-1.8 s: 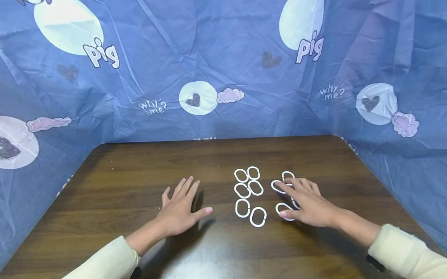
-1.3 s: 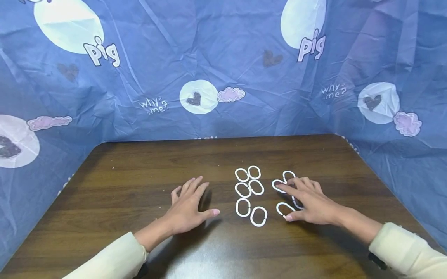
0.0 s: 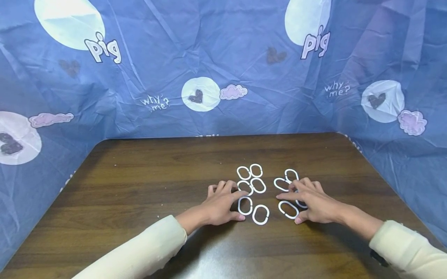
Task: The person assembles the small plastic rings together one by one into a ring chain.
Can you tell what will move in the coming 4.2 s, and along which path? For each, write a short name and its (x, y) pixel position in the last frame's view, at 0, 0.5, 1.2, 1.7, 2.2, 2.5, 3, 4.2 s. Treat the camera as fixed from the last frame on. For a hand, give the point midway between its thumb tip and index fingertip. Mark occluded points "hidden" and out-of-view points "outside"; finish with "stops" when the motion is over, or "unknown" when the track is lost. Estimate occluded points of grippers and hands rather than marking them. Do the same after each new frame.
white plastic ring: (245, 205) (245, 206) (243, 206) (242, 207) (240, 207) (240, 206) (237, 201) (246, 197)
white plastic ring: (288, 209) (288, 209) (290, 209) (291, 209) (292, 209) (291, 208) (283, 199) (271, 185)
right hand: (280, 206) (280, 206) (281, 207) (282, 207) (283, 207) (283, 205) (276, 196) (264, 183)

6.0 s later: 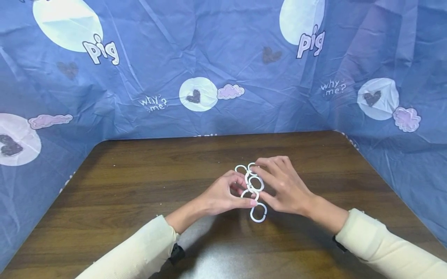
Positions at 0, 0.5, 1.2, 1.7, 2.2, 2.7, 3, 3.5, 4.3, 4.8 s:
white plastic ring: (249, 197) (250, 189) (247, 192) (229, 184) stops
white plastic ring: (254, 181) (255, 175) (251, 172) (237, 168) (229, 171) stops
white plastic ring: (299, 197) (299, 197) (299, 197) (299, 197) (299, 197) (299, 197) (299, 197) (300, 197) (301, 195) (295, 187)
left hand: (247, 193) (245, 185) (243, 179) (228, 167) (222, 168) stops
right hand: (251, 178) (250, 174) (247, 171) (253, 178) (271, 177) (284, 188) (288, 192) (292, 194) (293, 194) (287, 185)

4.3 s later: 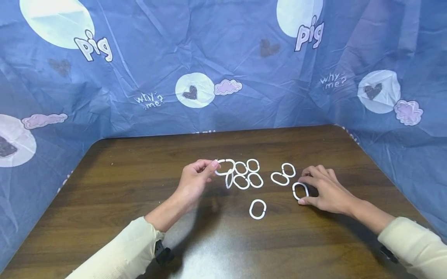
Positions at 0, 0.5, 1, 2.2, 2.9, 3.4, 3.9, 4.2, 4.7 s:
white plastic ring: (229, 179) (229, 179) (230, 179) (237, 185) (238, 185) (238, 183) (232, 184) stops
white plastic ring: (224, 167) (224, 168) (226, 168) (233, 173) (235, 175) (238, 174) (238, 171) (237, 171) (239, 174)
white plastic ring: (300, 191) (294, 183) (287, 176) (260, 162) (245, 168) (242, 168) (249, 158) (248, 158) (245, 159)
left hand: (217, 164) (218, 164) (219, 164) (224, 167) (227, 169) (230, 168) (228, 173) (227, 172) (228, 168)
right hand: (292, 190) (286, 181) (280, 175) (255, 163) (240, 169) (239, 168) (244, 159) (244, 158) (240, 159)

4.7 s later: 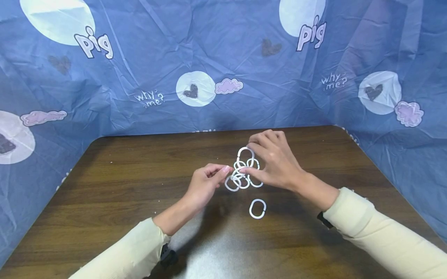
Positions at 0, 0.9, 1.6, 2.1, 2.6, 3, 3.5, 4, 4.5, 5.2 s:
white plastic ring: (233, 184) (237, 196) (225, 187) (224, 187) (224, 187) (227, 193) stops
white plastic ring: (240, 174) (236, 181) (225, 178) (224, 179) (224, 178) (225, 180) stops
white plastic ring: (246, 158) (238, 165) (227, 166) (226, 166) (224, 167) (225, 169) stops
white plastic ring: (280, 178) (280, 178) (280, 178) (280, 178) (280, 178) (280, 178) (280, 178) (278, 179) (275, 180) (267, 163)
left hand: (228, 167) (230, 169) (220, 164) (219, 164) (217, 165) (218, 166) stops
right hand: (241, 159) (235, 165) (258, 164) (272, 164) (276, 169) (274, 174) (273, 177) (272, 177) (267, 178) (261, 162)

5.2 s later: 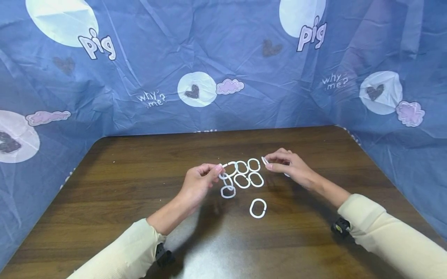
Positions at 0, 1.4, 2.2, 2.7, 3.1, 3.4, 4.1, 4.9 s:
white plastic ring: (228, 191) (238, 197) (236, 195) (230, 201) (234, 197) (239, 199) (230, 197) (228, 195)
white plastic ring: (228, 181) (238, 187) (236, 188) (231, 192) (238, 186) (244, 192) (236, 194) (233, 193)
white plastic ring: (228, 170) (238, 175) (237, 175) (234, 179) (239, 178) (240, 180) (235, 181) (232, 183)
white plastic ring: (267, 163) (240, 158) (235, 165) (242, 163) (240, 164) (239, 165) (233, 168) (229, 168)
right hand: (261, 162) (236, 155) (232, 164) (237, 162) (235, 162) (235, 164) (230, 168) (254, 161)

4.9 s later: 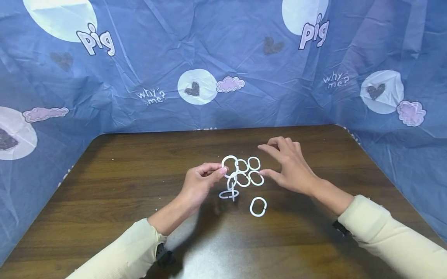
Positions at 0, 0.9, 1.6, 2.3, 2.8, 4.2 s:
white plastic ring: (290, 168) (290, 168) (289, 168) (291, 166) (286, 162) (255, 172)
right hand: (255, 160) (281, 163) (283, 167) (284, 166) (279, 162) (249, 172)

